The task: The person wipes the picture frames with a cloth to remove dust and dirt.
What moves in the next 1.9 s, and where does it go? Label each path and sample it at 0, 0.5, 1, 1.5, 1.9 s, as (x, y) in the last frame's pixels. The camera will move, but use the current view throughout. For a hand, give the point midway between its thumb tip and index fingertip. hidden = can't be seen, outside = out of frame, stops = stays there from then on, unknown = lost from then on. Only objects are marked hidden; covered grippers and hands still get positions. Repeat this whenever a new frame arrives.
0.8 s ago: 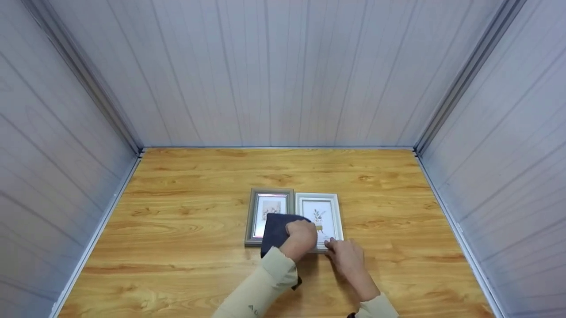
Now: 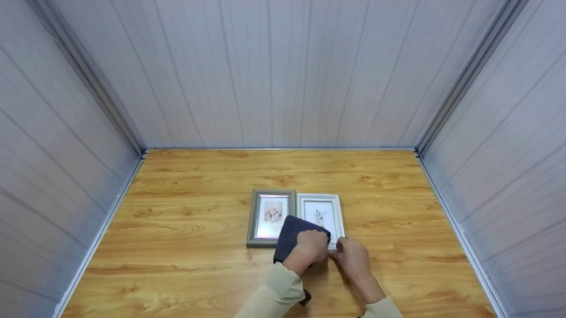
dark folded cloth: (298, 238) (306, 236) (309, 227) (300, 221) (293, 224)
left hand: (319, 248) (330, 248) (331, 228) (318, 217) (313, 234)

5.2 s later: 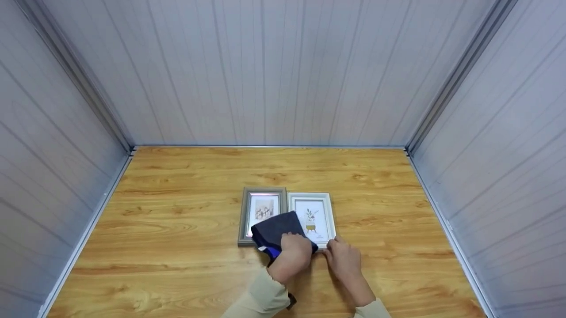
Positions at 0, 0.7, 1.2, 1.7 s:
dark folded cloth: (282, 234) (277, 215) (266, 209) (213, 233)
left hand: (300, 248) (295, 218) (267, 208) (215, 243)

